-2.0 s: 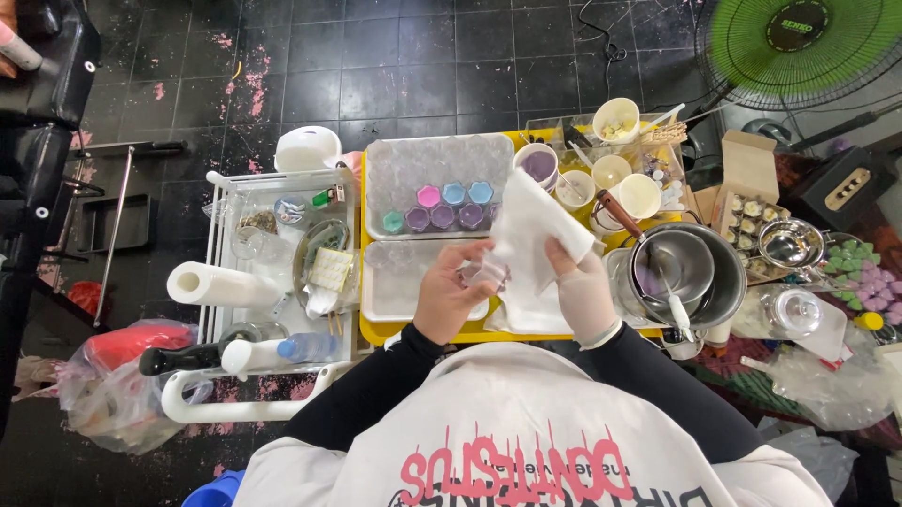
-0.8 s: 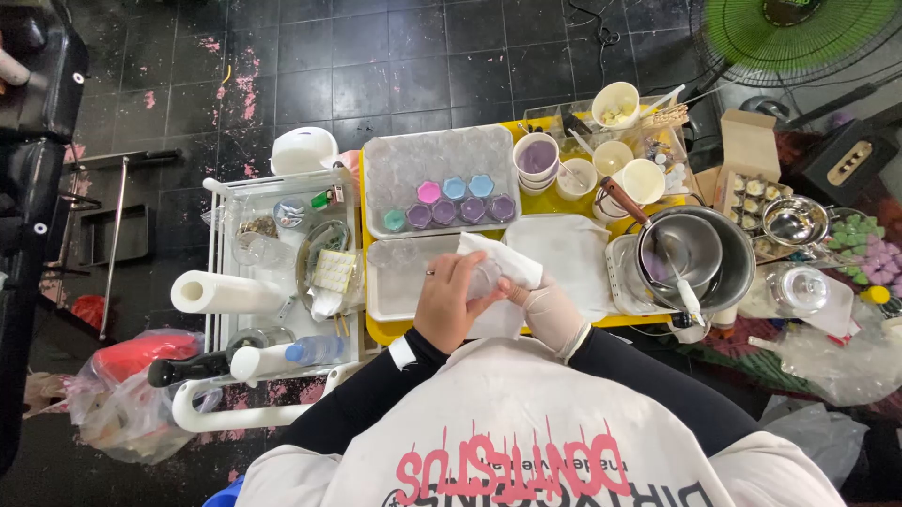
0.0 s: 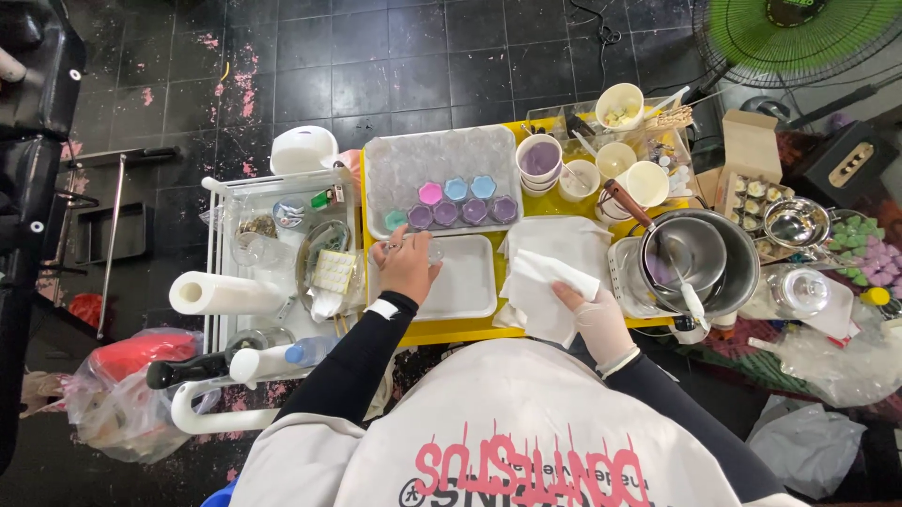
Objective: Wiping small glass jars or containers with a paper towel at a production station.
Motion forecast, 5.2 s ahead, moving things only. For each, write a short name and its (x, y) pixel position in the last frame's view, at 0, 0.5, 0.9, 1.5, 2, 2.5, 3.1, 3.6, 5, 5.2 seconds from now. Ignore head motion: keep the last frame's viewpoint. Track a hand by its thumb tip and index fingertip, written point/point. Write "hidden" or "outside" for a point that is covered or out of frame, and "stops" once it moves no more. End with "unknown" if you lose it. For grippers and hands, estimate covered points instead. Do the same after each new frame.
white paper towel: (547, 290) (547, 289) (538, 286) (535, 280) (543, 275) (529, 257) (534, 297) (530, 294) (538, 257) (500, 263)
small clear hexagonal jar: hidden hidden hidden (385, 158) (398, 163) (503, 264) (509, 298) (544, 326) (513, 296) (499, 295)
left hand: (435, 267)/(429, 237) (442, 267)/(429, 236) (396, 189)/(385, 168) (393, 165)/(375, 141) (415, 169)/(398, 142) (523, 293)/(506, 246) (521, 310)/(498, 270) (556, 349)/(557, 315) (540, 322)/(507, 275) (501, 295)/(496, 255)
right hand: (558, 286)/(554, 283) (558, 286)/(554, 286) (552, 281)/(546, 280) (549, 275)/(542, 274) (562, 265)/(555, 266) (534, 286)/(522, 256) (535, 350)/(529, 287) (564, 282)/(521, 285) (552, 259)/(531, 255) (506, 307)/(494, 261)

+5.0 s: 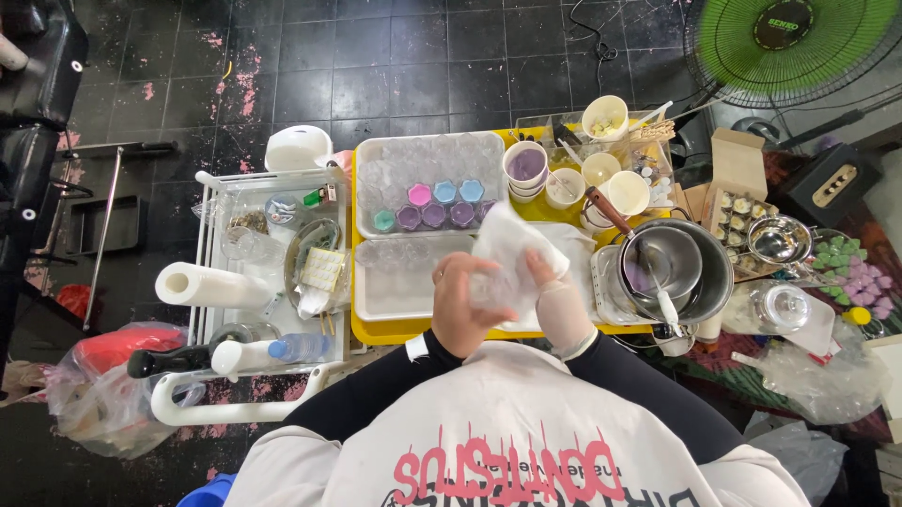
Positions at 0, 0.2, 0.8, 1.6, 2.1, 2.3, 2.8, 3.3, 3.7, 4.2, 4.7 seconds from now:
white paper towel: (519, 253) (480, 257) (490, 296) (541, 304) (546, 306) (541, 300) (534, 294) stops
small clear hexagonal jar: (492, 290) (479, 288) (440, 282) (441, 254) hidden hidden hidden hidden hidden hidden hidden
left hand: (518, 315)/(487, 269) (479, 288)/(478, 250) (449, 294)/(446, 257) (452, 270)/(442, 241) (449, 264)/(435, 234) (449, 262)/(434, 234) (458, 262)/(437, 228) (450, 261)/(437, 232) (455, 261)/(432, 227) (402, 160)/(384, 135) (408, 160)/(386, 142)
right hand: (533, 255)/(513, 251) (485, 300)/(474, 255) (497, 296)/(484, 279) (564, 296)/(541, 276) (567, 299)/(546, 283) (562, 291)/(540, 277) (555, 285)/(535, 273) stops

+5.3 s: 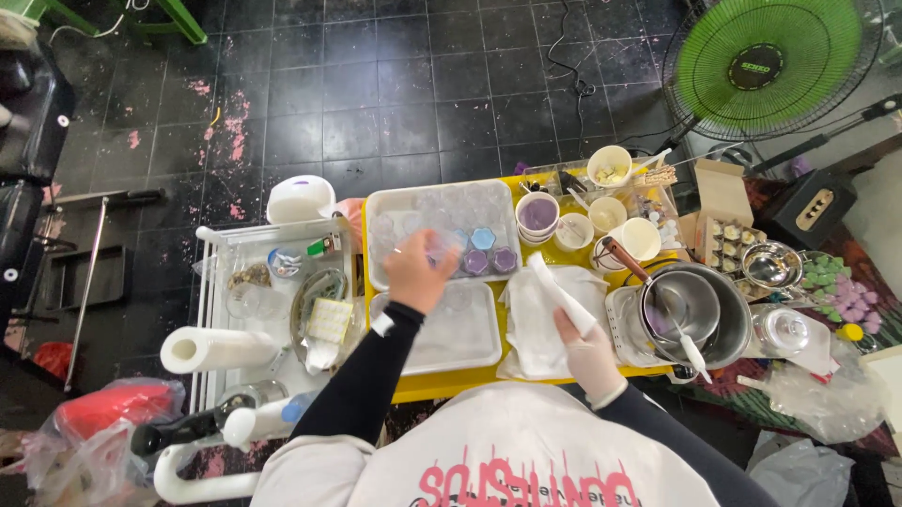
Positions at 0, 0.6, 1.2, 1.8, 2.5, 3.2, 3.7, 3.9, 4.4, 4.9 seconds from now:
white paper towel: (555, 299) (531, 321) (557, 343) (542, 334) (556, 337) (545, 391) (562, 344) (552, 353) (556, 351) (560, 350)
small clear hexagonal jar: (441, 249) (525, 353) (573, 380) (546, 358) (516, 334) (536, 392) (379, 360) (375, 349) (375, 336) (391, 340)
left hand: (456, 253)/(433, 236) (541, 368)/(520, 330) (580, 395)/(571, 357) (526, 342)/(534, 323) (515, 344)/(510, 312) (541, 410)/(534, 374) (395, 366)/(368, 347) (389, 355)/(362, 341) (391, 342)/(355, 321) (392, 248)/(368, 220)
right hand: (561, 317)/(556, 302) (567, 345)/(522, 307) (577, 321)/(548, 349) (548, 375)/(538, 334) (565, 349)/(553, 325) (555, 358)/(532, 371) (578, 319)/(563, 313) (567, 326)/(552, 319) (571, 326)/(559, 318) (579, 326)/(568, 318)

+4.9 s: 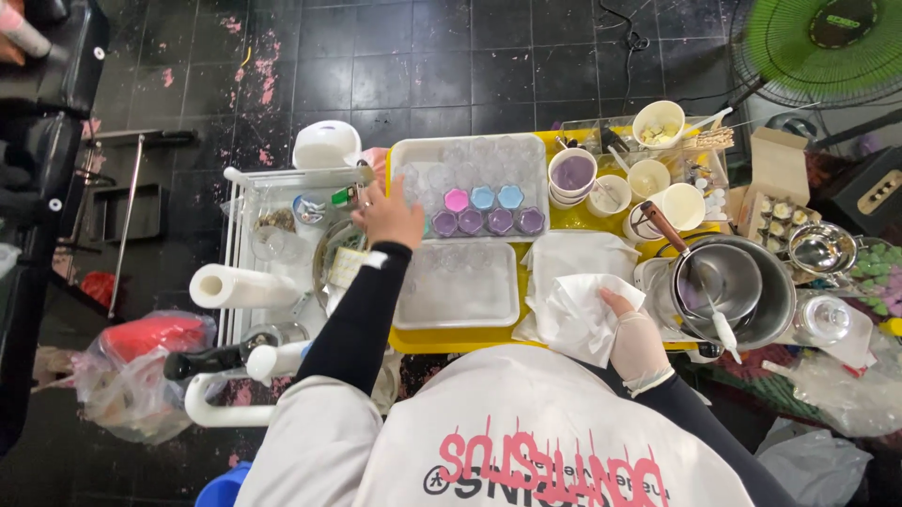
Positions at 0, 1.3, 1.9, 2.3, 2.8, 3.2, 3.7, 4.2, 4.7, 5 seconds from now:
white paper towel: (584, 315) (524, 276) (544, 320) (543, 305) (512, 312) (545, 327) (529, 335) (555, 327) (560, 331) (565, 331)
small clear hexagonal jar: hidden (510, 292) (548, 332) (529, 323) (510, 312) (497, 305) (507, 334) (430, 292) (427, 287) hidden
left hand: (420, 204)/(398, 173) (529, 308)/(513, 272) (557, 355)/(554, 313) (544, 342)/(521, 308) (498, 319)/(511, 303) (510, 322)/(500, 284) (511, 346)/(505, 313) (443, 304)/(424, 280) (438, 303)/(418, 268) (446, 312)/(405, 246)
right hand: (606, 293)/(595, 285) (519, 313)/(516, 255) (552, 275)/(533, 309) (541, 284)/(531, 305) (530, 342)/(504, 321) (538, 339)/(530, 326) (538, 311)/(515, 306) (574, 308)/(552, 307) (582, 311)/(559, 311) (586, 342)/(577, 316)

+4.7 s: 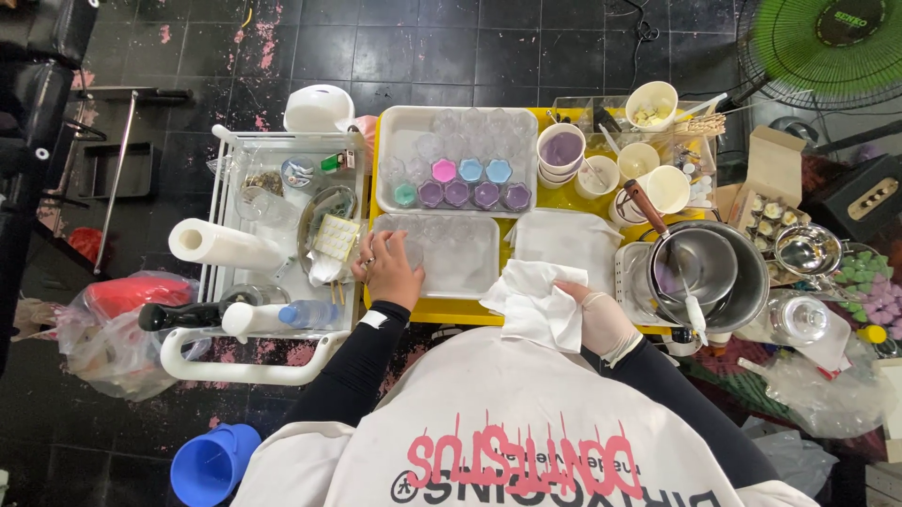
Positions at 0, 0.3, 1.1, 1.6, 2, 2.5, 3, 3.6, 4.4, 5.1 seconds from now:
white paper towel: (538, 303) (544, 304) (551, 306) (547, 302) (533, 300) (468, 308) (429, 318) (442, 312) (491, 268) (512, 308)
small clear hexagonal jar: hidden hidden (404, 171) (407, 175) (381, 172) (350, 274) (358, 282) (364, 282) (479, 278) (497, 294)
left hand: (421, 271)/(403, 233) (428, 279)/(391, 209) (398, 169)/(391, 148) (393, 168)/(407, 164) (387, 183)/(371, 154) (362, 279)/(343, 260) (364, 288)/(342, 273) (369, 285)/(345, 271) (499, 302)/(486, 272) (511, 319)/(491, 277)
right hand: (561, 284)/(539, 284) (563, 316)/(557, 290) (581, 294)/(558, 290) (579, 290)/(557, 286) (564, 287)/(548, 282) (467, 291)/(444, 264) (420, 299)/(411, 266) (434, 293)/(424, 268) (499, 282)/(473, 247) (526, 266)/(511, 288)

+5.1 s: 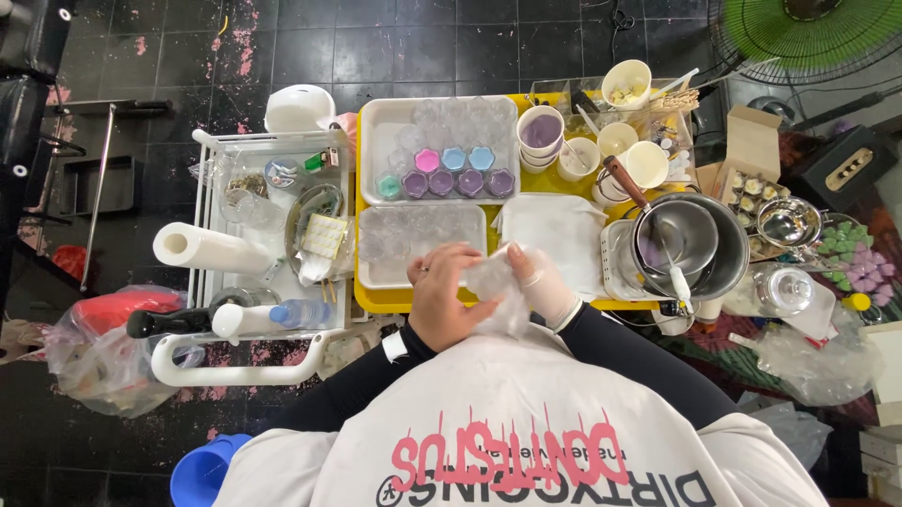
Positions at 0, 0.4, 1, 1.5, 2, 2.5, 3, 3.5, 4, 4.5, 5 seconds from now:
white paper towel: (502, 293) (461, 252) (505, 272) (522, 276) (519, 276) (519, 274) (528, 270) (542, 259) (542, 247) (523, 256) (533, 281)
small clear hexagonal jar: (486, 280) (470, 273) (449, 263) (428, 248) (421, 246) (428, 244) (428, 244) (428, 244) (428, 244) hidden hidden
small clear hexagonal jar: (403, 162) (403, 162) (403, 162) (403, 162) (403, 162) (403, 162) (403, 162) (406, 155) (414, 161) (503, 235) (522, 257)
left hand: (499, 301)/(477, 260) (478, 291)/(478, 260) (466, 282)/(457, 250) (441, 260)/(424, 234) (435, 258)/(401, 214) (440, 260)/(394, 213) (411, 181)/(387, 150) (399, 151)/(400, 148) (400, 156)/(403, 144) (494, 229)/(499, 200) (531, 282)/(521, 219)
right hand: (513, 250)/(500, 274) (487, 286)/(467, 251) (515, 284)/(503, 271) (535, 275)/(530, 264) (531, 273)/(525, 264) (530, 271)/(524, 263) (541, 268)/(537, 259) (562, 259)/(561, 252) (554, 235)/(551, 227) (531, 239)/(499, 222) (550, 245)/(516, 249)

